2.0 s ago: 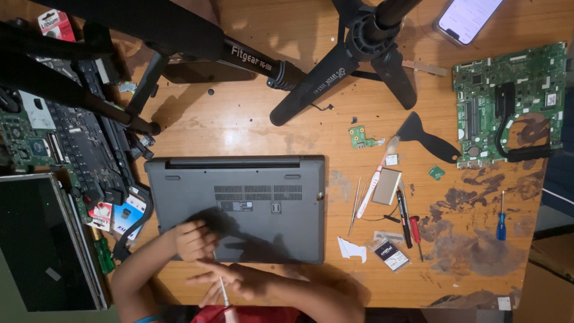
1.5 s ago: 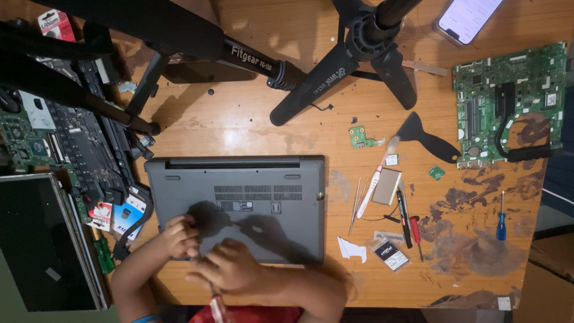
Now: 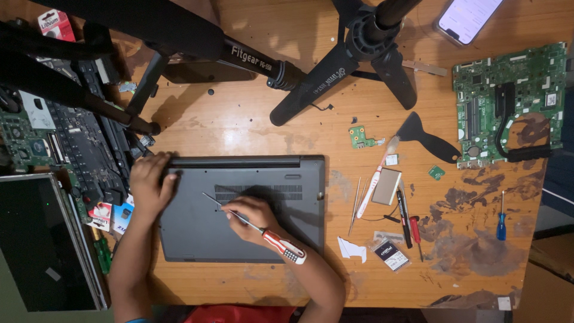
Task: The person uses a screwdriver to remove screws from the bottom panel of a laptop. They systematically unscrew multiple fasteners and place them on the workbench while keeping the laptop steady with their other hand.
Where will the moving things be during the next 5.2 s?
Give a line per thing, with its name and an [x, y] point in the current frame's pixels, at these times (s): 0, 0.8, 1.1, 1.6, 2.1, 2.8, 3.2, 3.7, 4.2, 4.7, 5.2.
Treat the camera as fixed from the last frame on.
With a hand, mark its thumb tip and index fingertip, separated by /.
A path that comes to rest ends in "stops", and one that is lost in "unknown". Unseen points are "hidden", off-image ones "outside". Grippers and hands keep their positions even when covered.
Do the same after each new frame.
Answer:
gray laptop: [239, 209] [249, 229] [241, 232] [234, 226] stops
screwdriver with stars-and-stripes handle: [262, 232] [278, 254] [278, 251] [265, 260] [227, 299] [239, 304] [226, 301] [206, 298] [205, 295] [199, 296] [199, 298]
left hand: [176, 171]/[167, 155] [206, 211]/[194, 174] [198, 218]/[184, 180] [187, 214]/[173, 180] [204, 262]/[206, 259] [220, 229]/[228, 221] [221, 230]/[227, 221] [216, 228]/[222, 218] [186, 316]/[187, 309] [186, 322]/[185, 315] [192, 320]/[188, 316]
right hand: [229, 214]/[224, 207] [246, 229]/[243, 215] [248, 233]/[255, 213] [239, 243]/[239, 209] [198, 293]/[209, 273] [222, 303]/[248, 293] [211, 300]/[240, 293] [198, 290]/[223, 284] [207, 289]/[215, 280] [195, 315]/[204, 297] [193, 317]/[197, 308]

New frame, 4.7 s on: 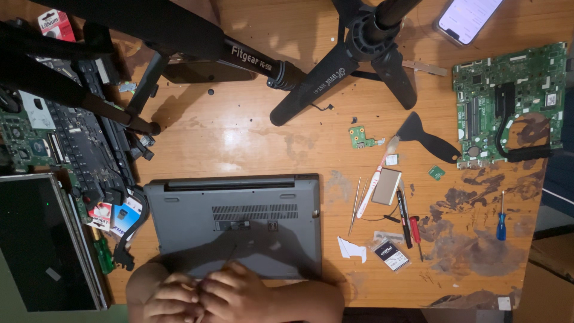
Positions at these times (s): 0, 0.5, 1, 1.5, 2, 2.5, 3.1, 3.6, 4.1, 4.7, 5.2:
gray laptop: [236, 227] [236, 227] [236, 227] [236, 227] [230, 210] [233, 193] [233, 194] [233, 194] [235, 184] stops
screwdriver with stars-and-stripes handle: [202, 294] [201, 296] [199, 297] [205, 287] [198, 269] [196, 255] [190, 226] [198, 219] [198, 211] [238, 193] [242, 192]
left hand: [189, 320]/[187, 314] [194, 319]/[190, 314] outside/[186, 318] [190, 322]/[184, 321] [159, 314]/[171, 297] [181, 286]/[167, 277] [189, 240]/[174, 222] [199, 228]/[202, 214] [195, 221]/[185, 200] [218, 220]/[214, 209] [213, 201]/[217, 191]
right hand: [197, 313]/[206, 295] [196, 316]/[200, 306] [195, 322]/[202, 286] [249, 267]/[240, 248] [243, 254]/[236, 233] [212, 263]/[225, 225] [215, 227]/[209, 195] [207, 222]/[210, 217] [221, 207]/[220, 175] [224, 202]/[229, 197] [224, 206]/[227, 196]

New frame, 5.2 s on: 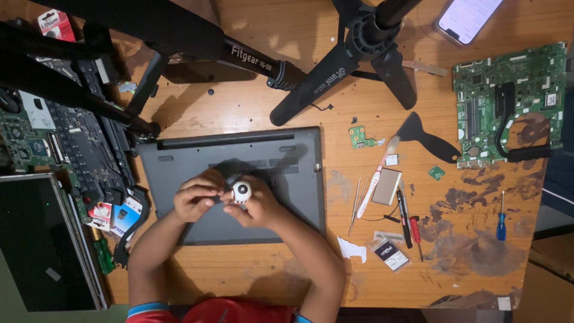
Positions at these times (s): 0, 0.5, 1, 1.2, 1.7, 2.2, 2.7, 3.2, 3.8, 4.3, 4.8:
gray laptop: [234, 188] [234, 188] [234, 188] [234, 188] [234, 188] [233, 187] [233, 187] [233, 187] [238, 192] [243, 196] [242, 196]
screwdriver with stars-and-stripes handle: [240, 195] [248, 206] [225, 302] [233, 299] [263, 210] [243, 224] [190, 238] [195, 239] [201, 231] [207, 231] [211, 252]
left hand: [212, 203]/[216, 193] [215, 206]/[219, 198] [215, 204]/[219, 197] [214, 202]/[218, 195] [224, 198]/[232, 186] [230, 206]/[242, 194] [185, 247]/[203, 225] [196, 251]/[203, 235] [202, 241]/[211, 228] [207, 244]/[217, 229] [221, 253]/[220, 242]
right hand: [223, 208]/[225, 199] [230, 214]/[233, 222] [229, 312]/[238, 306] [229, 308]/[228, 303] [245, 208]/[248, 209] [228, 217]/[238, 216] [192, 226]/[204, 217] [195, 240]/[203, 215] [243, 196]/[242, 160] [240, 208]/[246, 172] [211, 257]/[208, 233]

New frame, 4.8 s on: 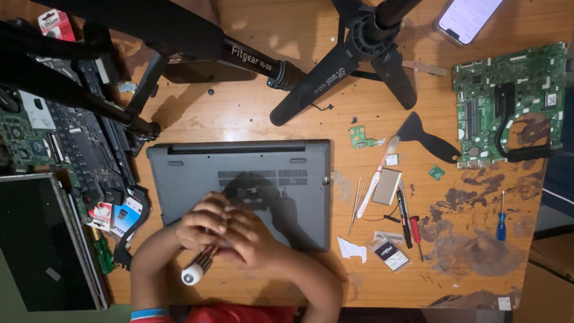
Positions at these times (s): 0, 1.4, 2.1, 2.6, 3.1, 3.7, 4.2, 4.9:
screwdriver with stars-and-stripes handle: [211, 252] [213, 260] [207, 262] [207, 262] [210, 267] [204, 272] stops
left hand: [221, 253]/[220, 243] [214, 267]/[215, 254] [215, 272]/[209, 257] [215, 271]/[209, 256] [214, 270]/[216, 262] [198, 302]/[202, 276] [201, 311]/[201, 284] [202, 306]/[200, 278]
right hand: [211, 258]/[207, 234] [213, 252]/[224, 248] [213, 251]/[221, 250] [213, 247]/[223, 247] [214, 260]/[218, 253] [203, 275]/[210, 259] stops

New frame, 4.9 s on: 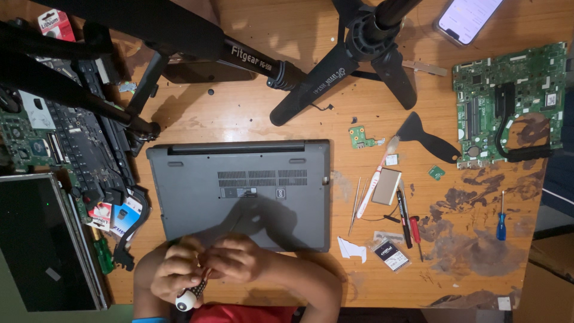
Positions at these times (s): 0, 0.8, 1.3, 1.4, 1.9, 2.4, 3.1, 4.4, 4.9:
screwdriver with stars-and-stripes handle: [205, 276] [206, 275] [217, 256] [222, 261] [224, 262] [219, 257] [213, 261] stops
left hand: [201, 307]/[200, 279] [203, 304]/[201, 276] [195, 261]/[209, 241] [211, 225]/[220, 214] [230, 199]/[232, 192] [229, 199]/[231, 191] [226, 207]/[232, 195] [213, 266]/[217, 253] [212, 273]/[221, 253]
right hand: [202, 275]/[206, 260] [204, 273]/[210, 260] [215, 244]/[221, 244] [215, 255]/[225, 251] [216, 255]/[228, 250] [214, 249]/[225, 247] [214, 252]/[222, 248] [192, 298]/[193, 289] [192, 303]/[181, 300]

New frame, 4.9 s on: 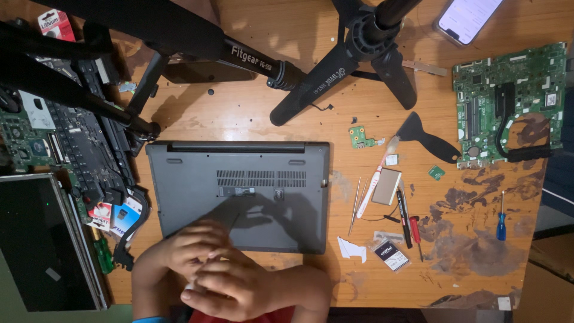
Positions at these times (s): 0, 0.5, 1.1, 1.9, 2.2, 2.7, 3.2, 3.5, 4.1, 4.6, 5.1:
screwdriver with stars-and-stripes handle: [211, 264] [211, 265] [209, 265] [213, 266] [213, 265] [213, 270] [209, 272] [212, 270] [212, 269] [211, 267] [194, 291]
left hand: [211, 274]/[221, 254] [215, 266]/[222, 250] [215, 269]/[216, 255] [214, 273]/[215, 259] [215, 273]/[217, 259] [219, 276]/[221, 261] [217, 277]/[221, 259] [217, 273]/[219, 262] [215, 274]/[221, 260] [211, 270]/[212, 262] [191, 289]/[199, 278]
right hand: [192, 304]/[181, 301] [197, 307]/[186, 295] [192, 309]/[183, 300] [194, 305]/[188, 302] [198, 304]/[191, 304] [191, 308]/[203, 291] [190, 299]/[202, 286] [189, 297]/[190, 295] [199, 312]/[190, 306] [187, 322]/[189, 302] [190, 304]/[188, 297]

